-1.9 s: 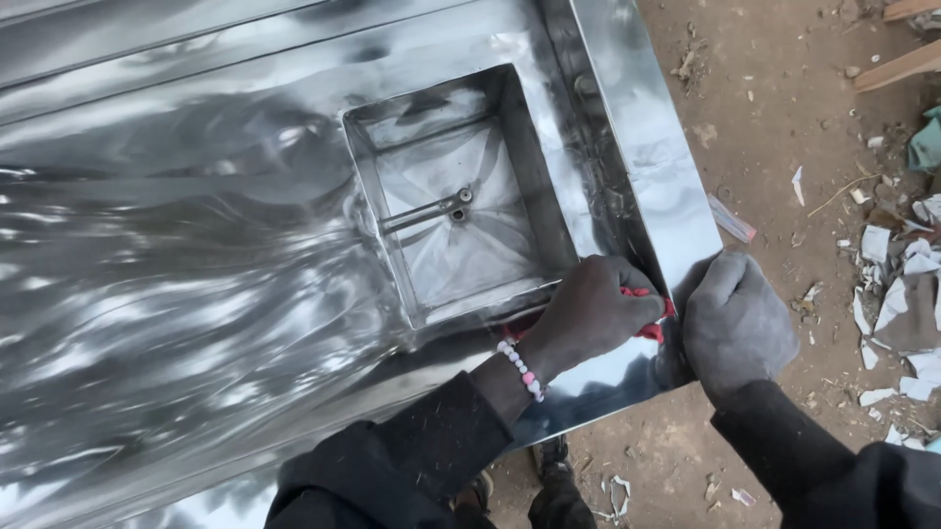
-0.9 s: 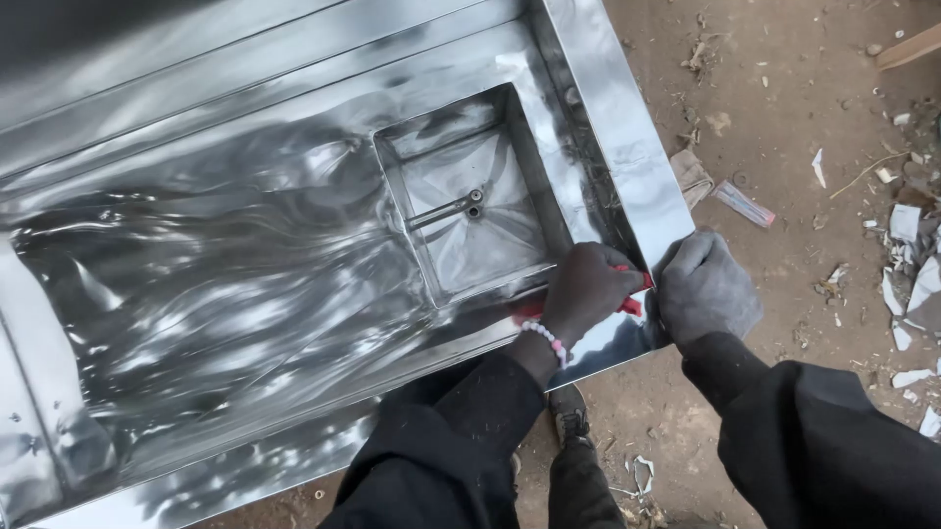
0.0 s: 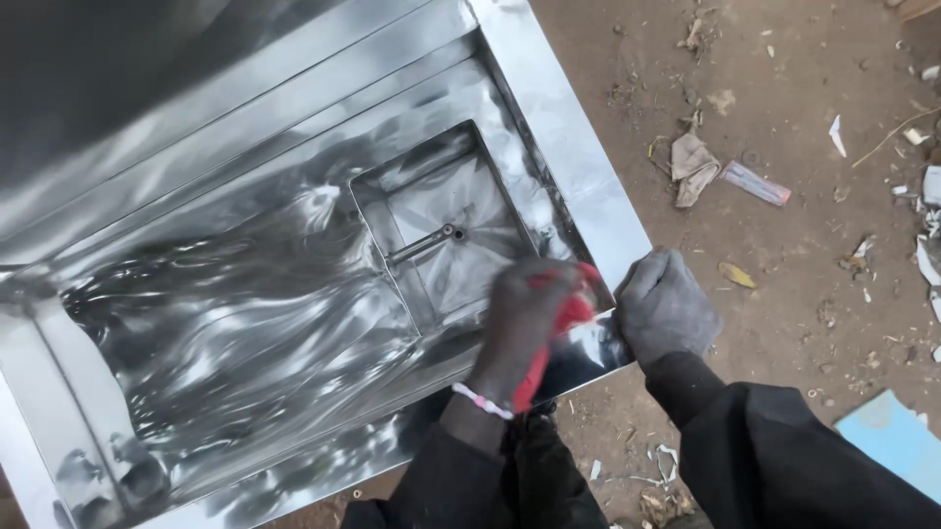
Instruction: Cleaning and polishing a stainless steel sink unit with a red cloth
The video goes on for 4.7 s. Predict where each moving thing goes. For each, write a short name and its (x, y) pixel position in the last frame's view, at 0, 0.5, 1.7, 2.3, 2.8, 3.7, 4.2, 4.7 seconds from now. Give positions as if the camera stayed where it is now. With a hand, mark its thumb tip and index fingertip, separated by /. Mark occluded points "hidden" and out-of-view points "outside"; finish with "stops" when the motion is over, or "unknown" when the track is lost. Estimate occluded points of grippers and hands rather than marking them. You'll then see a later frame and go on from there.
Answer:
red cloth: (570, 309) (577, 316) (501, 321) (484, 283) (487, 287) (568, 291) (482, 289) (558, 263)
left hand: (579, 280)/(581, 273) (594, 305)/(591, 304) (582, 291)/(574, 301) (591, 289)/(581, 295) (591, 289)/(584, 287) (585, 287)/(576, 288) (589, 287)/(570, 296) (567, 237)/(558, 259)

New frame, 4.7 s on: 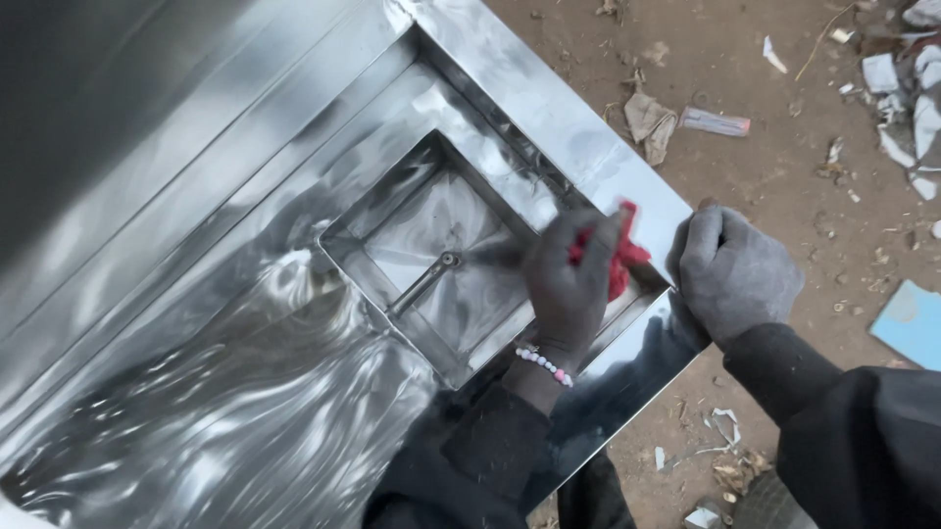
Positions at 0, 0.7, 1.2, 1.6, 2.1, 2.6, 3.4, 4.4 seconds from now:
red cloth: (619, 253) (648, 289) (648, 297) (652, 292) (658, 302) (660, 290) (611, 289) (666, 309)
left hand: (621, 219)/(615, 249) (648, 276)/(655, 286) (661, 281)/(664, 289) (660, 283)/(659, 281) (655, 283)/(662, 292) (650, 288)/(653, 299) (613, 266)/(614, 262) (649, 290)/(656, 294)
right hand: (712, 211)/(700, 244) (721, 211)/(707, 250) (722, 215)/(703, 248) (724, 217)/(706, 249) (728, 216)/(705, 252) (726, 222)/(711, 252) (734, 215)/(714, 252) (726, 223)/(707, 249)

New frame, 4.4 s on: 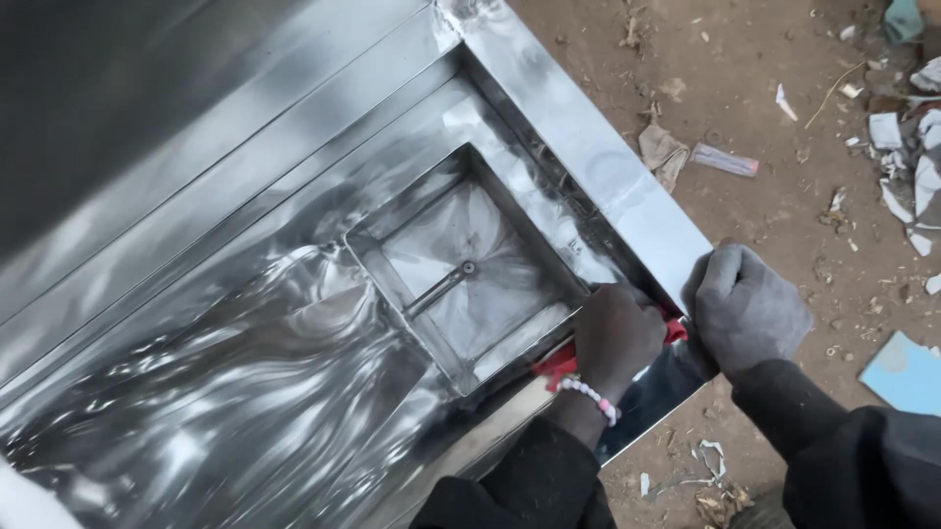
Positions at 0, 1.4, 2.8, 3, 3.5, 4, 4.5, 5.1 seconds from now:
red cloth: (670, 332) (507, 312) (598, 285) (504, 314) (639, 314) (634, 316) stops
left hand: (655, 312)/(662, 317) (601, 268)/(599, 285) (599, 258)/(603, 258) (585, 263)/(583, 264) (664, 300)/(655, 293) (662, 306)/(674, 268) stops
right hand: (735, 255)/(713, 278) (728, 254)/(715, 274) (732, 241)/(716, 273) (733, 241)/(717, 267) (733, 234)/(716, 276) (727, 246)/(714, 279) stops

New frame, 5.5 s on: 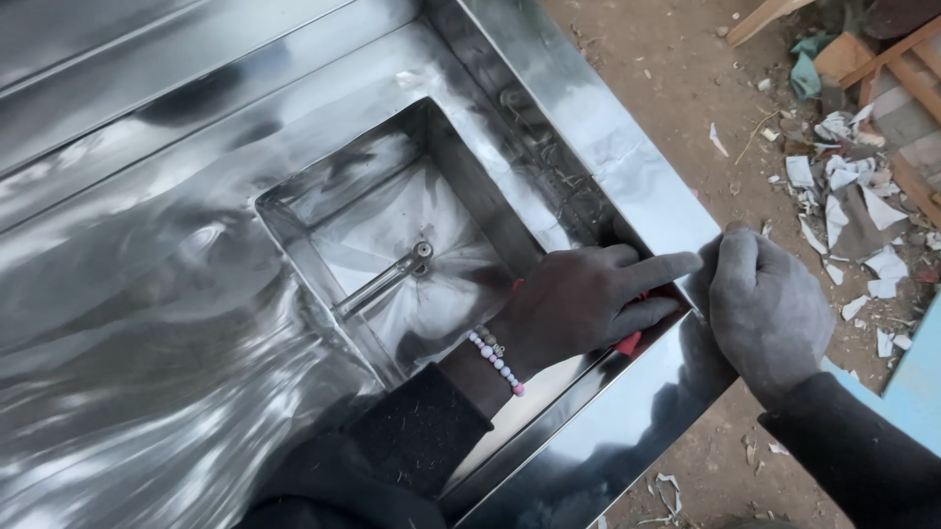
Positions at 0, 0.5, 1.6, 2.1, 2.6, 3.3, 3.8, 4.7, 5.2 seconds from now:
red cloth: (632, 331) (631, 329) (616, 329) (618, 338) (635, 271) (646, 317) (533, 349) (641, 307) (511, 204)
left hand: (675, 306)/(694, 260) (677, 301)/(693, 260) (662, 289)/(689, 248) (672, 307)/(704, 262) (655, 230)/(639, 229) (650, 304)/(631, 302) (654, 326)/(653, 322) (654, 305)/(638, 323) (494, 187)/(498, 182)

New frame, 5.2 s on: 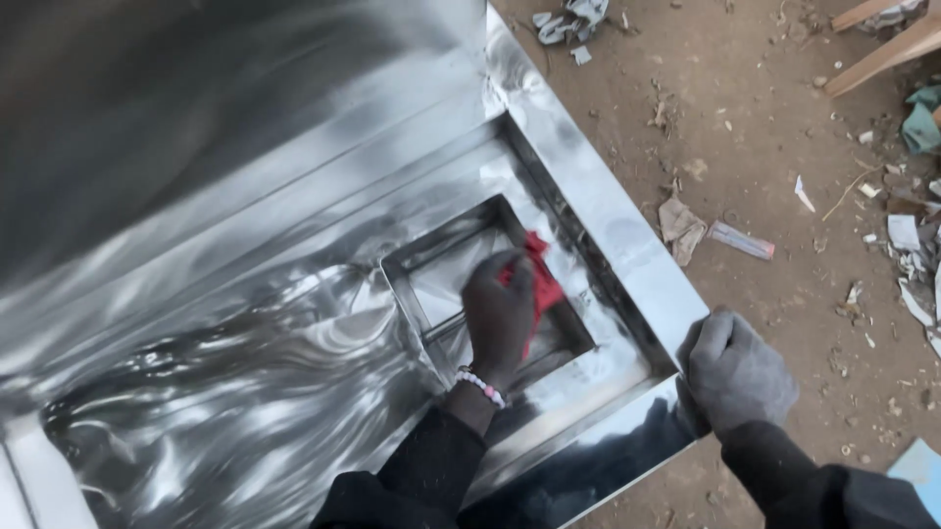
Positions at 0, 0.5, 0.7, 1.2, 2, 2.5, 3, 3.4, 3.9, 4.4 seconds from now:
red cloth: (538, 278) (519, 179) (498, 185) (503, 156) (486, 152) (537, 262) (472, 291) (575, 307) (638, 363) (622, 353)
left hand: (526, 266)/(531, 260) (498, 141)/(506, 159) (493, 142)/(487, 153) (491, 132)/(492, 149) (480, 180)/(488, 159) (522, 243)/(528, 246) (552, 263)/(561, 265) (571, 294)/(575, 290) (627, 360)/(632, 359) (629, 332)/(628, 322)

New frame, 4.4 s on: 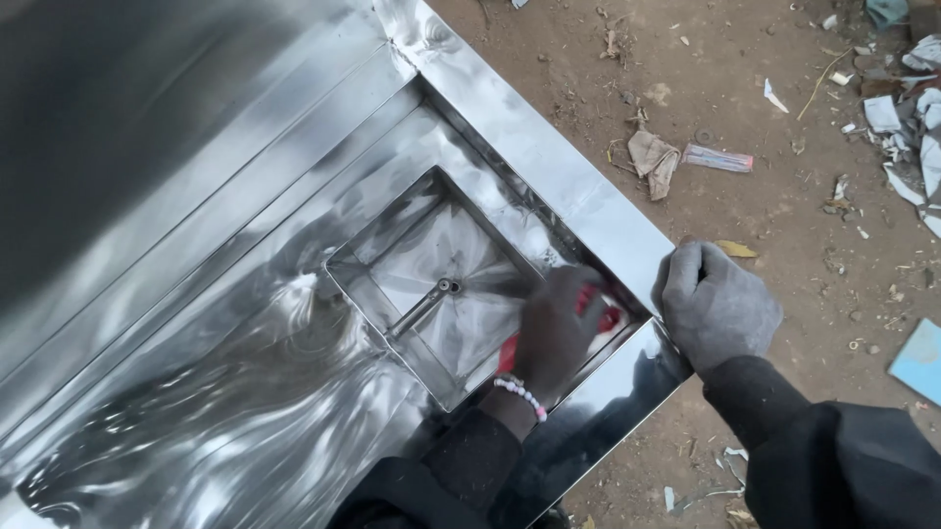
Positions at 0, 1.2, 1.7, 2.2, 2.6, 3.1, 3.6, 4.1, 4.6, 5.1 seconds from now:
red cloth: (597, 312) (507, 318) (555, 395) (532, 404) (540, 398) (530, 399) (516, 388) (598, 312) (598, 296) (605, 294)
left hand: (600, 288)/(597, 279) (509, 338)/(510, 318) (549, 413)/(546, 404) (539, 422)/(526, 401) (544, 418)/(538, 394) (542, 419)/(529, 405) (509, 398)/(511, 394) (616, 287)/(609, 287) (608, 291)/(602, 292) (612, 277)/(604, 292)
right hand: (693, 246)/(682, 287) (689, 249)/(684, 280) (699, 249)/(683, 281) (686, 252)/(682, 275) (692, 250)/(679, 272) (668, 344)/(712, 319) (658, 356)/(703, 339) (623, 346)/(647, 339) (646, 335)/(651, 331) (654, 326)/(661, 321)

